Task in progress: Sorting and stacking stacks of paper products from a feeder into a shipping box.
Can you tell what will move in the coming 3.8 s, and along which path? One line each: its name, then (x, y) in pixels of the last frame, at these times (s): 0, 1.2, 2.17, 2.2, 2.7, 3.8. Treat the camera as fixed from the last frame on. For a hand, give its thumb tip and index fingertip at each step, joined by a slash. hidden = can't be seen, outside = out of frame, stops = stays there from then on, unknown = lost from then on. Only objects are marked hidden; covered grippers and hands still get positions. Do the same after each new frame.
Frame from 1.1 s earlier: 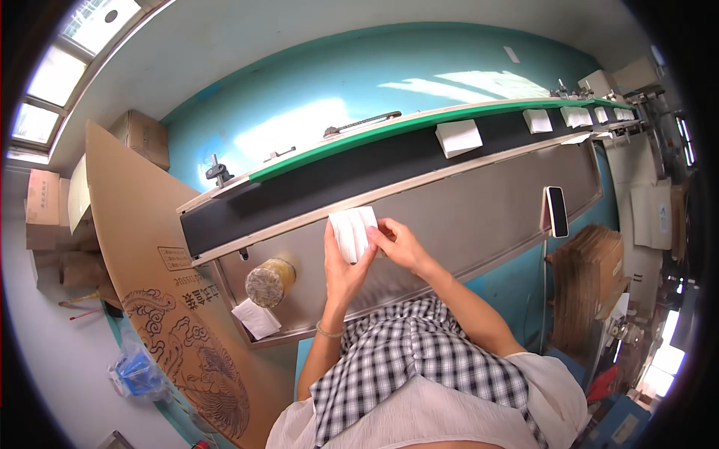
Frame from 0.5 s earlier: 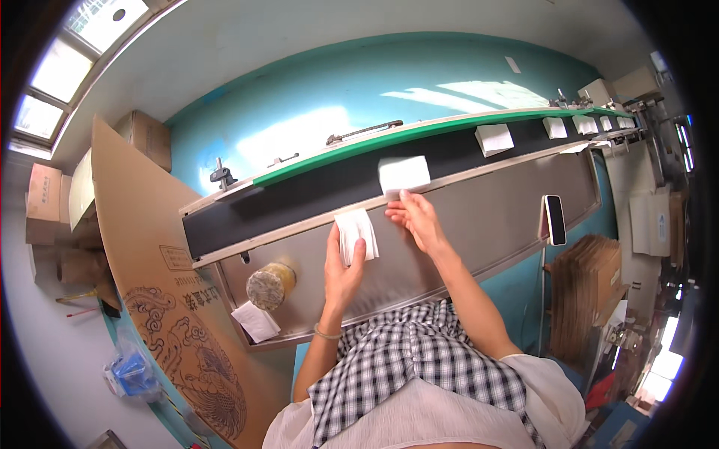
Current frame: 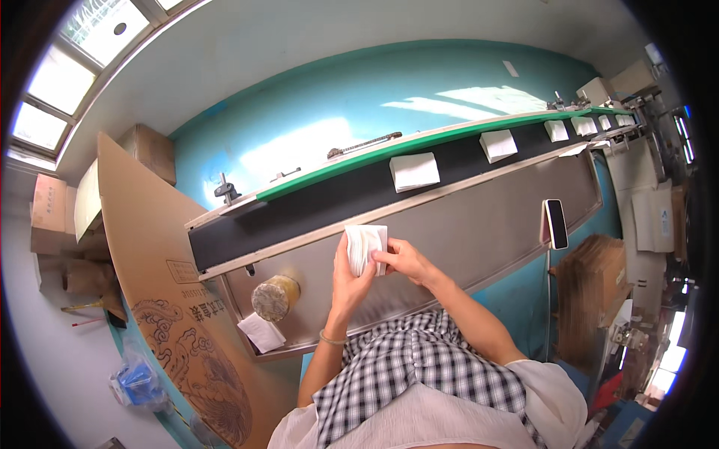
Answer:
white paper napkin stack: (415, 172) (415, 172) (504, 136) (509, 138) (547, 128) (447, 173)
white paper napkin stack: (375, 247) (430, 180) (533, 175) (533, 175) (533, 175) hidden
white paper napkin stack: (358, 249) (438, 149) stops
left hand: (367, 256)/(347, 232) (370, 286)/(361, 271) (365, 293)/(356, 281) (366, 293)/(358, 280) (385, 289)/(360, 272) (347, 365)/(327, 364)
right hand: (372, 251)/(368, 250) (433, 162)/(429, 169) (514, 129)/(524, 129) (519, 126)/(527, 128) (529, 136)/(537, 132) (437, 160)/(448, 142)

